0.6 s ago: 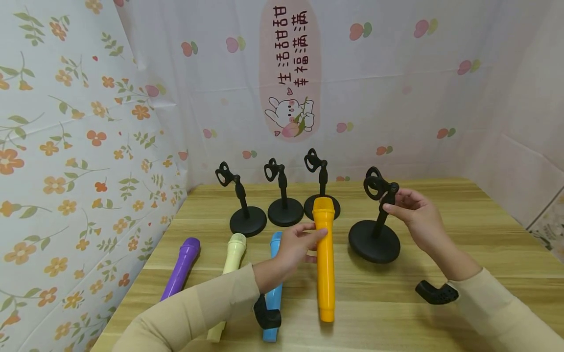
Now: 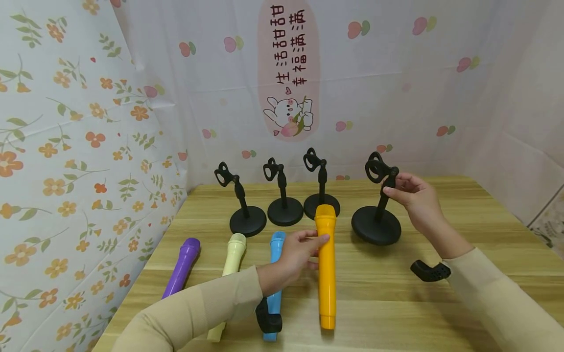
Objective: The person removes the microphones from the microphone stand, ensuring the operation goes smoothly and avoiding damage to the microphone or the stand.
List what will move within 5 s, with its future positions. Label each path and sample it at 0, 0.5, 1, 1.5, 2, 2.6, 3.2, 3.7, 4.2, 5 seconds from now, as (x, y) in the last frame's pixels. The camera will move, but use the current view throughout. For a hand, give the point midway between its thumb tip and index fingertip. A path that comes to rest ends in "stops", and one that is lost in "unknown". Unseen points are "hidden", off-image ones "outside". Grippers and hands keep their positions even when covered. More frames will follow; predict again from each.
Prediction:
orange microphone: (327, 266) (328, 271) (331, 277) (331, 279) (330, 281) (331, 281) (332, 284) stops
black microphone stand: (382, 204) (381, 194) (380, 188) (377, 187) (373, 186) (371, 186) (367, 187) stops
left hand: (330, 235) (331, 240) (333, 244) (334, 247) (334, 249) (333, 252) (333, 255) stops
right hand: (391, 184) (389, 171) (388, 165) (384, 164) (379, 165) (375, 165) (372, 167) (369, 169) stops

